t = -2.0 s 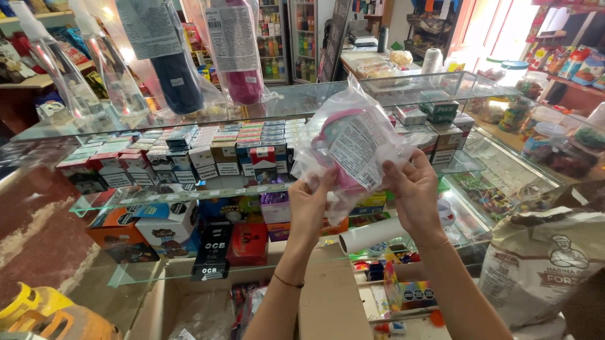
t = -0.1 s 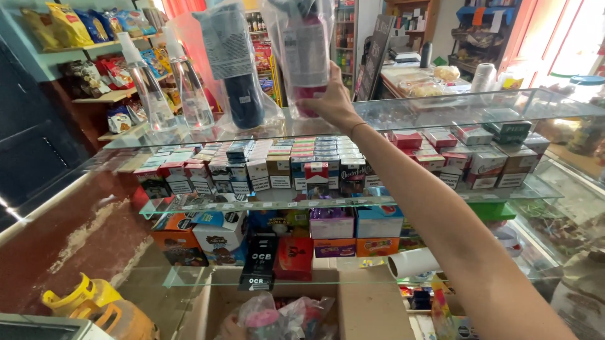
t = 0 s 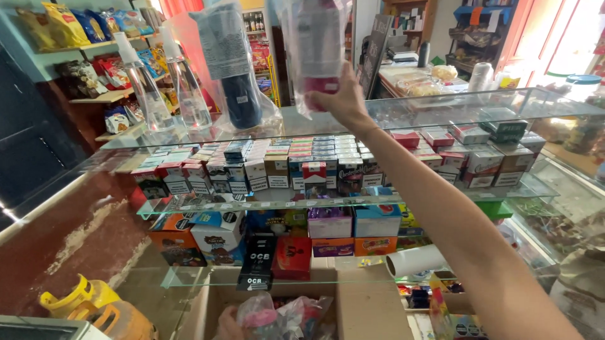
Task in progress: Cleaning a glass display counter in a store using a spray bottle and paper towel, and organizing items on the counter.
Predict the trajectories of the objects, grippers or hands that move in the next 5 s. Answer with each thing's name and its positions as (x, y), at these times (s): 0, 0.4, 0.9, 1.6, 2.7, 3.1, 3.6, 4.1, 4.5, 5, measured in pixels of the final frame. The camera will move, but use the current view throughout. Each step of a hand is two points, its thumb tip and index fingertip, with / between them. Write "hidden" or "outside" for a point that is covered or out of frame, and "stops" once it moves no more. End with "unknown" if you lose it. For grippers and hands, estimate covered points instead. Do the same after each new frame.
small pink and teal cup in plastic bag: (257, 319) (266, 330) stops
purple water bottle in plastic bag: (319, 52) (424, 79) (434, 153) (407, 157) (429, 162) (433, 162) (424, 175) (425, 178) (430, 180) (355, 253)
left hand: (246, 317)/(234, 308) (307, 248)/(306, 239) (412, 166)/(419, 167) (398, 173)/(380, 149) (397, 173)/(387, 151) (397, 177)/(374, 159) (422, 191)/(397, 168) (397, 193)/(400, 173) (396, 194)/(404, 179) (339, 262)/(317, 235)
right hand: (306, 98)/(328, 68) (440, 115)/(399, 103) (472, 184)/(423, 187) (435, 214)/(424, 176) (458, 201)/(434, 176) (457, 211)/(447, 179) (413, 245)/(427, 229) (428, 249)/(456, 203) (423, 253)/(454, 209) (400, 270)/(425, 217)

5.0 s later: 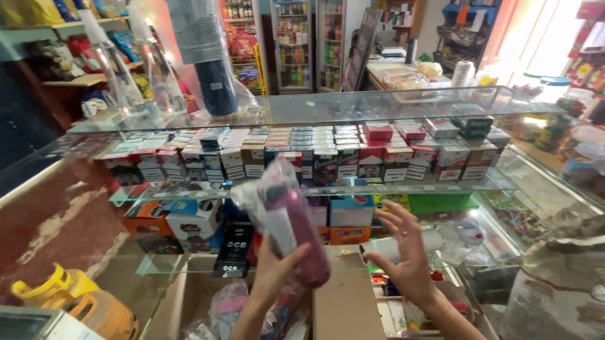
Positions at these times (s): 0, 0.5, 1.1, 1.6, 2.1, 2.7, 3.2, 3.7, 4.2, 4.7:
purple water bottle in plastic bag: (291, 227) (238, 288) (262, 311) (268, 318) stops
dark blue water bottle in plastic bag: (207, 55) (207, 55) (207, 55) (207, 55) (231, 49) (315, 104) (326, 141) (317, 141) (325, 140) (330, 139)
left hand: (307, 247)/(290, 222) (257, 312)/(232, 292) (262, 317)/(260, 315) unknown
right hand: (363, 255)/(389, 204) (374, 228)/(390, 198) (340, 190)/(342, 171) (201, 110)/(229, 61) (197, 86)/(234, 57) (331, 111)/(305, 114) (358, 153)/(339, 144) (353, 176)/(360, 149) (372, 161)/(353, 161) (380, 161)/(350, 171)

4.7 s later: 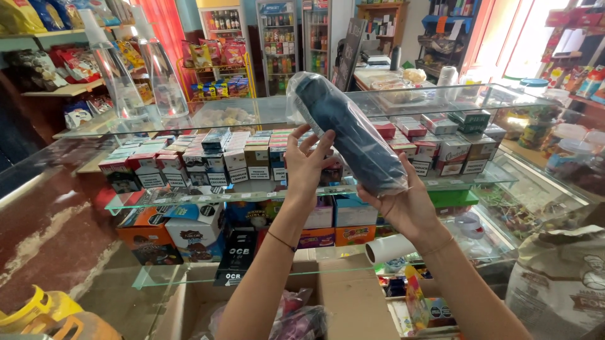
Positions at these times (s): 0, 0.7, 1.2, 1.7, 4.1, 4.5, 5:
dark blue water bottle in plastic bag: (350, 135) (354, 133) (356, 135) (325, 157) (295, 304) (268, 302) (268, 302)
clear spray bottle with red label: hidden hidden hidden hidden (218, 58) (298, 116) (312, 145)
small clear spray cap: hidden hidden hidden hidden outside (275, 60) (289, 87)
left hand: (334, 131)/(310, 123) (340, 134)/(324, 125) (352, 140)/(348, 134) (343, 152)/(321, 141) (284, 308)/(283, 289) (261, 166)/(265, 154) (290, 119)/(304, 113)
right hand: (404, 153)/(373, 165) (406, 158)/(376, 162) (369, 190)/(381, 167) (356, 207)/(348, 204) (212, 70)/(220, 60) (318, 119)/(286, 120) (334, 167)/(311, 154)

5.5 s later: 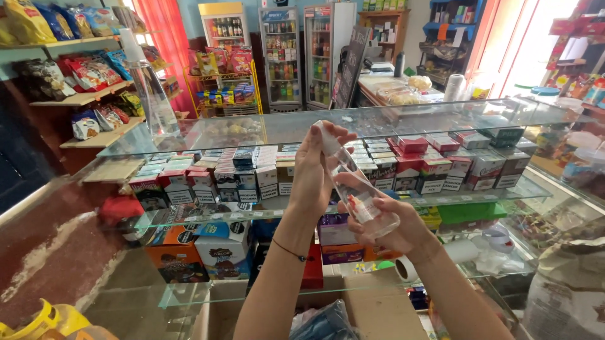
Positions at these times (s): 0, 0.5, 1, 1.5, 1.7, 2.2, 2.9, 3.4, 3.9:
clear spray bottle with red label: (357, 186) (375, 210) (379, 213) (378, 197) (375, 194) (378, 189) (388, 181) (390, 180) (383, 174)
small clear spray cap: (320, 129) (294, 128) (320, 138) (329, 143) (328, 143) (332, 144) (352, 141) (360, 136) (356, 111)
left hand: (313, 128)/(335, 129) (287, 129)/(300, 120) (309, 137)/(323, 129) (316, 139)/(333, 135) (315, 139)/(331, 135) (319, 141)/(333, 136) (351, 146)/(357, 125) (359, 143)/(362, 120) (379, 150)/(370, 132)
right hand: (377, 204)/(343, 179) (398, 221)/(358, 207) (392, 242)/(366, 200) (370, 232)/(384, 180) (366, 228)/(384, 178) (370, 214)/(391, 177) (391, 203)/(400, 173) (382, 202)/(400, 167) (408, 187)/(381, 169)

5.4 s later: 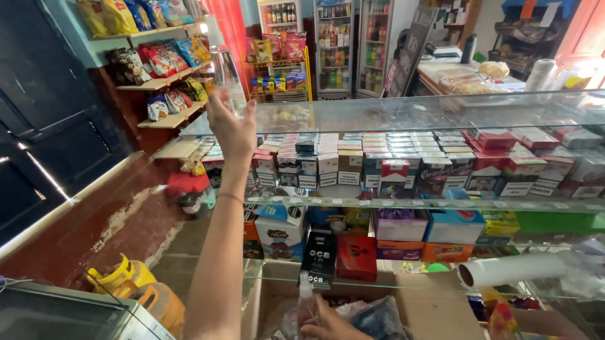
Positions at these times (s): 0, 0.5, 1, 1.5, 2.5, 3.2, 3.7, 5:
clear spray bottle with yellow label: (228, 74) (226, 68) (243, 64) (372, 83) (546, 167) (538, 179) (545, 195) (506, 164)
small clear spray cap: (212, 23) (213, 25) (232, 13) (328, 23) (492, 101) (457, 109) (459, 126) (446, 99)
left hand: (251, 100)/(228, 91) (252, 99)/(208, 76) (266, 94)/(235, 70) (397, 122)/(388, 90) (495, 104)/(518, 100) (455, 108)/(476, 108) (458, 122)/(475, 123) (445, 98)/(469, 90)

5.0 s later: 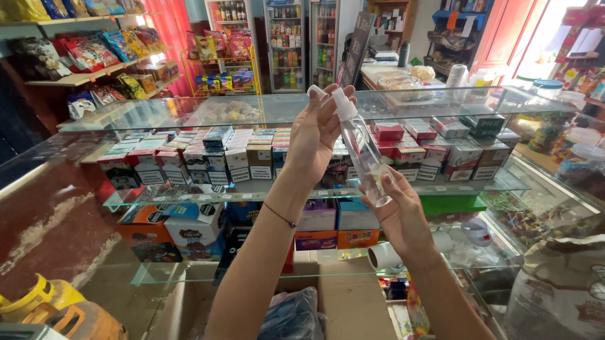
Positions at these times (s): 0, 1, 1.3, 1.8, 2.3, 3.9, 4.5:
clear spray bottle with yellow label: (362, 151) (358, 153) (364, 154) (358, 148) (368, 135) hidden hidden
small clear spray cap: (315, 93) (320, 95) (330, 98) (327, 91) (326, 84) hidden hidden
white paper towel roll: (397, 252) (397, 252) (397, 252) (397, 252) (397, 252) (397, 252) (411, 249)
left hand: (311, 91)/(336, 85) (323, 95)/(340, 92) (335, 99)/(353, 98) (336, 97)/(333, 73) (374, 121)/(341, 97) (235, 298)/(218, 275) unknown
right hand: (384, 178)/(380, 168) (374, 183)/(386, 166) (377, 183)/(390, 163) (373, 177)/(385, 156) (377, 166)/(398, 145) (446, 229)/(446, 217) (428, 237)/(448, 228)

